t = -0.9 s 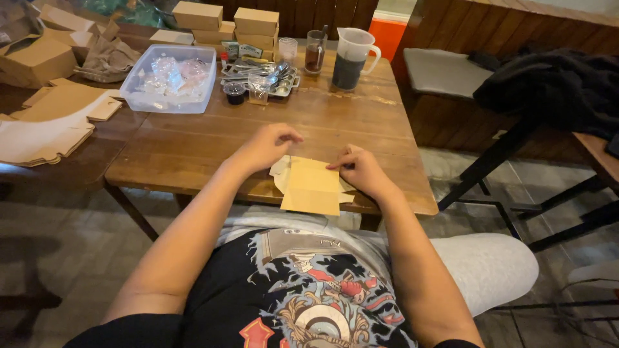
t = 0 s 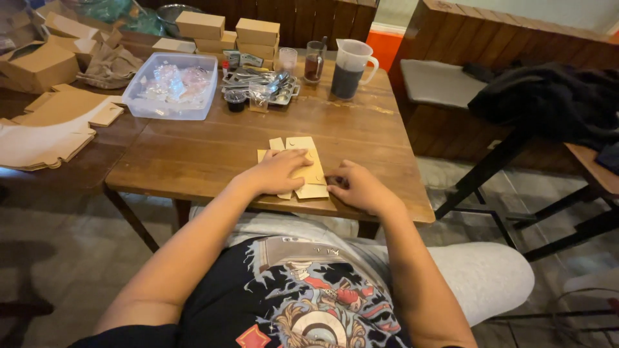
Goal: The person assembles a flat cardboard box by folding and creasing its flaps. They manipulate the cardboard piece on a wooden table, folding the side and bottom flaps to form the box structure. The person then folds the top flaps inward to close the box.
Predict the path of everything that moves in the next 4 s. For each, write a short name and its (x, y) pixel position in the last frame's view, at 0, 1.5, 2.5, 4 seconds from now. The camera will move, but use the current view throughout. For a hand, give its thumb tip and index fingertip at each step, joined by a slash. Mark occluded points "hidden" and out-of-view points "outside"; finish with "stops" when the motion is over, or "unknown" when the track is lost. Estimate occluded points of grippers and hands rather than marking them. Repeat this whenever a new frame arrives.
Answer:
left hand: (304, 180)/(310, 165) (319, 181)/(316, 156) (320, 181)/(312, 153) (320, 182)/(311, 151)
right hand: (330, 191)/(325, 178) (329, 190)/(322, 179) (324, 173)/(315, 160) (326, 173)/(319, 160)

